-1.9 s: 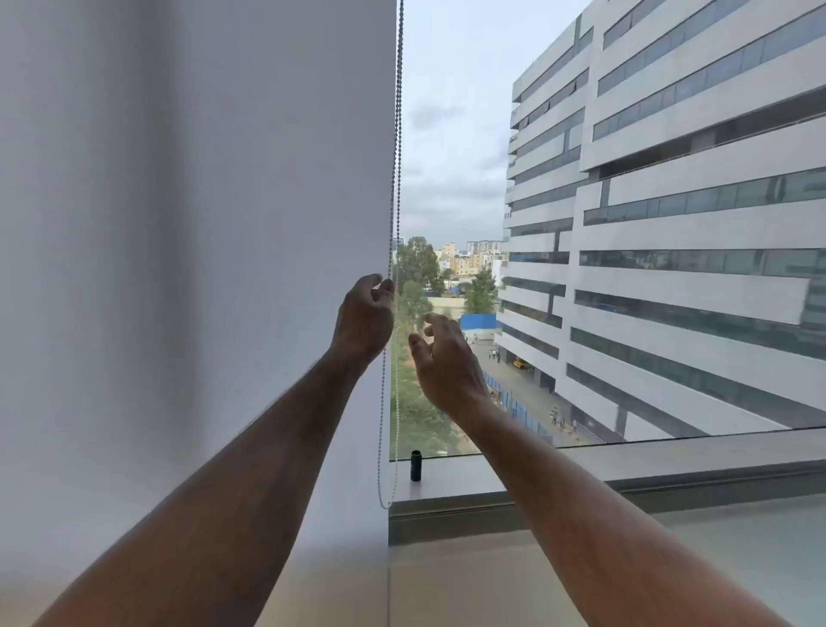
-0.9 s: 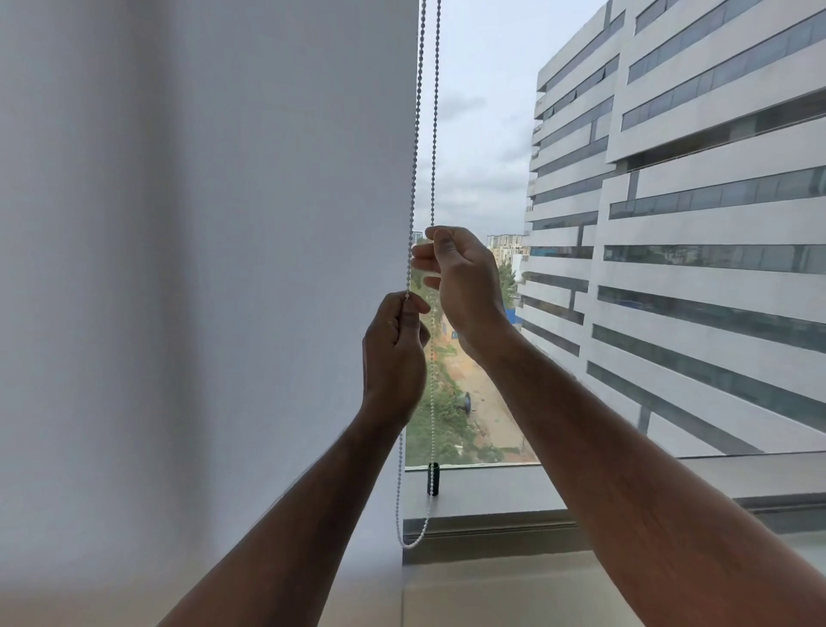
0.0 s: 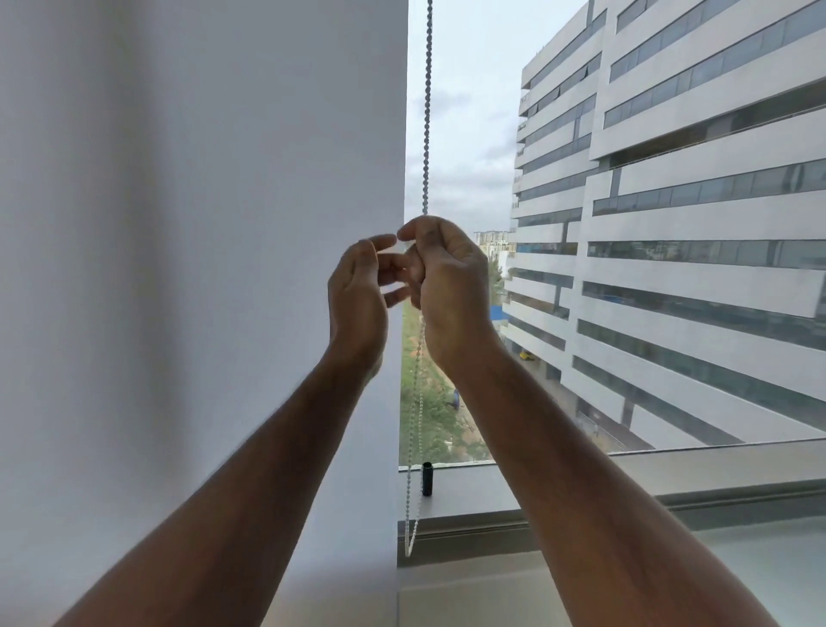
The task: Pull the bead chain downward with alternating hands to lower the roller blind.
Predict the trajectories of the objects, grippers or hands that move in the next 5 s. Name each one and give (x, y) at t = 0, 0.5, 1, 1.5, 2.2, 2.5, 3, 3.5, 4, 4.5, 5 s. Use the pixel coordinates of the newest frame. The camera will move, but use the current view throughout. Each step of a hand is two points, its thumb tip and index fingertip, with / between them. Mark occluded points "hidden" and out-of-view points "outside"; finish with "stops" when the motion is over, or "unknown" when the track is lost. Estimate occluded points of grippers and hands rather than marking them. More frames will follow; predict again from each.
bead chain loop: (423, 278) (429, 275) (428, 287) (429, 287) (427, 293) (424, 291) (420, 289) (420, 299) (430, 256) (422, 285) (415, 257)
white roller blind: (200, 304) (219, 268) (232, 291) (228, 298) (224, 306) (224, 295) (231, 292) (221, 276) (220, 251) (217, 222) (213, 199)
left hand: (362, 242)/(397, 238) (402, 110)/(430, 112) (423, 184)/(448, 192) (423, 317)/(449, 337) (387, 250)/(420, 246) (414, 179)/(442, 175) (410, 260)/(436, 274) (409, 370)/(433, 386) (381, 310)/(410, 301) (419, 195)/(444, 190) (408, 277)/(435, 286)
right hand: (423, 236)/(401, 247) (429, 351)/(409, 367) (424, 424)/(407, 441) (449, 284)/(435, 272) (425, 316)/(402, 328) (421, 392)/(401, 403) (425, 384)/(409, 386) (419, 218)/(400, 218) (431, 280)/(409, 290) (417, 398)/(400, 407) (447, 339)/(430, 328)

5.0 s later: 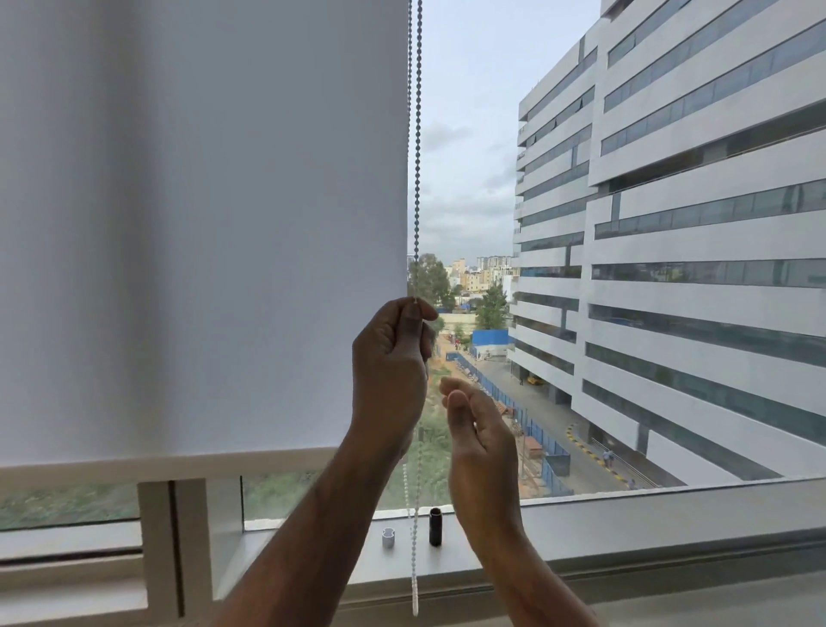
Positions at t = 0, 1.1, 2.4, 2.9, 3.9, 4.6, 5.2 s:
bead chain loop: (417, 295) (428, 319) (423, 305) (428, 289) (412, 321) (413, 312) (430, 301)
white roller blind: (203, 239) (208, 191) (201, 113) (202, 97) (267, 34) hidden hidden
left hand: (410, 315)/(439, 326) (387, 315)/(397, 290) (421, 384)/(443, 395) (412, 437)/(439, 435) (413, 239)/(435, 245) (411, 365)/(430, 381) (395, 388)/(425, 392)
right hand: (453, 382)/(435, 370) (429, 366)/(408, 378) (445, 252)/(417, 257) (426, 305)/(406, 315) (405, 485)/(389, 501) (423, 234)/(409, 231) (429, 272)/(406, 278)

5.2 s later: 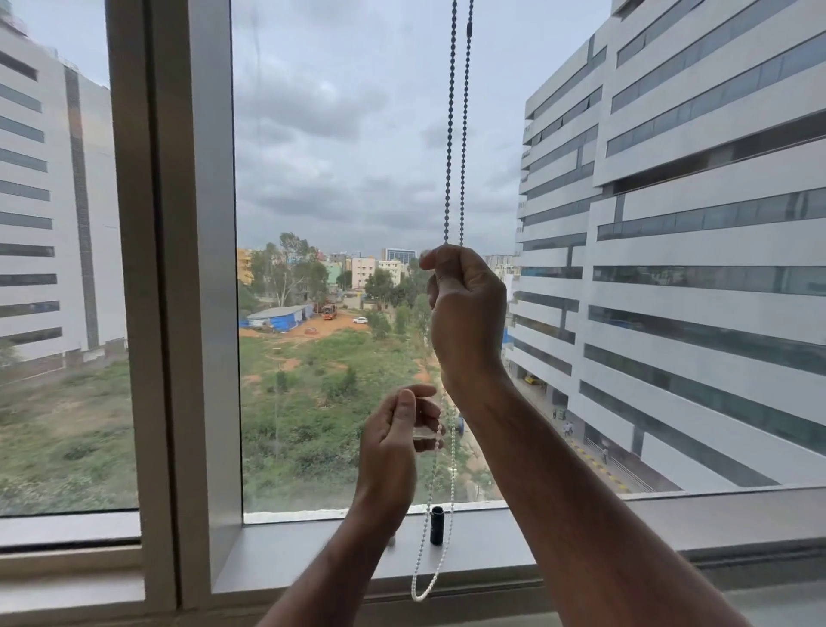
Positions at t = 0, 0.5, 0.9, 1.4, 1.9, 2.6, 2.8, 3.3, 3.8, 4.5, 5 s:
bead chain loop: (445, 297) (436, 305) (424, 321) (424, 295) (442, 317) (441, 318) (440, 318) (423, 319) (402, 304) (433, 324) (420, 338)
left hand: (405, 385)/(436, 391) (415, 173)/(443, 173) (425, 226)/(449, 232) (419, 320)/(440, 339) (440, 410)/(459, 435) (409, 270)/(438, 266) (432, 210)/(454, 203) (421, 247)/(446, 251) (400, 239)/(424, 262) (425, 258)/(439, 292) (418, 314)/(435, 340)
right hand: (446, 268)/(422, 273) (434, 395)/(412, 400) (412, 471)/(395, 483) (449, 320)/(429, 316) (443, 234)/(421, 238) (440, 378)/(420, 390) (433, 427)/(414, 436) (419, 437)/(407, 422) (423, 185)/(397, 189) (431, 203)/(412, 209) (420, 278)/(406, 281)

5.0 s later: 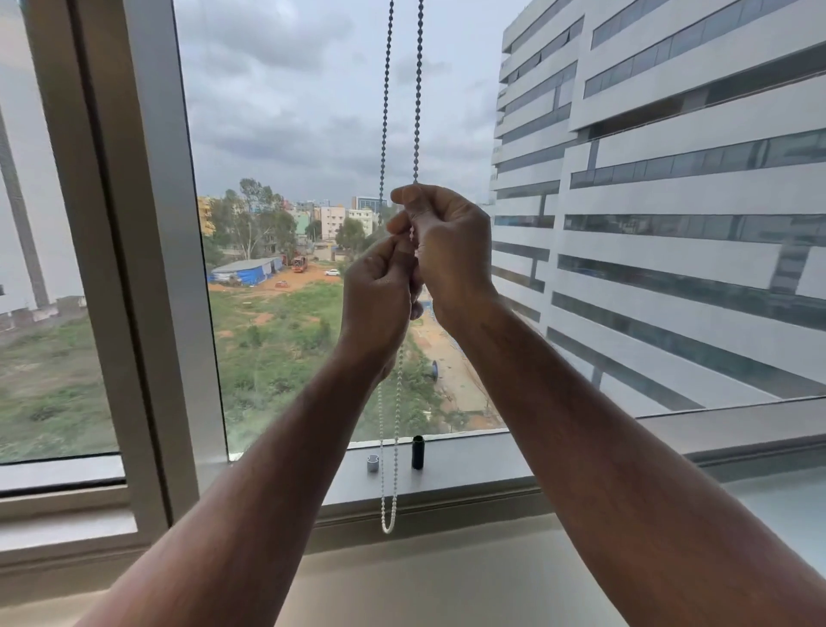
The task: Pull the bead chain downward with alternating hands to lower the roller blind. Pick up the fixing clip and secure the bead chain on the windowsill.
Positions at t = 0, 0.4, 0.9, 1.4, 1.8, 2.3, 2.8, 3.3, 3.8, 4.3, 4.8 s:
bead chain loop: (410, 265) (393, 278) (417, 307) (417, 307) (417, 307) (417, 307) (417, 307) (417, 307) (440, 340) (440, 348) (442, 360)
small silver clip: (373, 464) (373, 464) (373, 464) (373, 464) (358, 467) (337, 471) (360, 463) (434, 501) (447, 521) (433, 514) (445, 515)
black cylindrical chain weight: (418, 452) (418, 452) (418, 452) (418, 452) (426, 443) (427, 452) (442, 529) (468, 566) (481, 574) (475, 549) (478, 522)
left hand: (408, 240)/(427, 265) (374, 324)/(400, 325) (322, 410)/(341, 417) (381, 461)/(380, 446) (381, 467)/(384, 460) (347, 474)/(347, 462) (360, 473)/(362, 457) (434, 506)/(438, 491) (451, 523)/(452, 513) (436, 519)/(445, 496) (447, 520)/(448, 504)
right hand: (409, 202)/(394, 205) (397, 304)/(384, 298) (430, 433)/(423, 430) (436, 461)/(442, 445) (415, 456)/(422, 439) (419, 462)/(418, 452) (437, 545)/(434, 525) (462, 580)/(461, 557) (473, 585)/(472, 563) (464, 561)/(468, 525) (474, 537)/(474, 519)

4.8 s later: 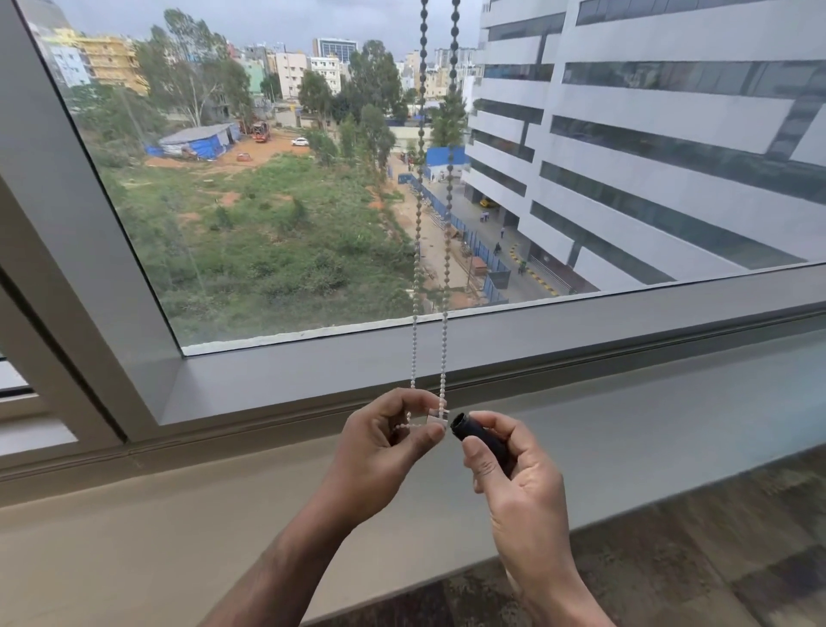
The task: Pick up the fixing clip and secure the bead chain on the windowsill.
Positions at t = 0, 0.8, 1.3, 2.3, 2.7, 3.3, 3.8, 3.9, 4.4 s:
bead chain loop: (434, 226) (431, 239) (437, 244) (436, 249) (435, 250) (436, 250) (428, 247) (435, 258) (414, 240)
small silver clip: (436, 421) (437, 429) (438, 430) (438, 429) (435, 430) (428, 431) (422, 432) (417, 438) hidden
black cylindrical chain weight: (480, 438) (480, 446) (485, 447) (477, 447) (472, 446) (464, 446) (448, 455) (441, 461) (417, 461)
left hand: (438, 424)/(439, 407) (438, 438)/(442, 421) (441, 438)/(448, 414) (439, 441)/(445, 421) (436, 439)/(444, 418) (430, 438)/(437, 416) (421, 443)/(432, 421) (416, 448)/(428, 427) (402, 446)/(416, 433)
right hand: (470, 444)/(471, 422) (475, 449)/(473, 427) (470, 457)/(478, 426) (458, 460)/(465, 430) (454, 462)/(460, 431) (447, 461)/(456, 429) (428, 458)/(441, 443) (421, 464)/(432, 444) (394, 462)/(396, 440)

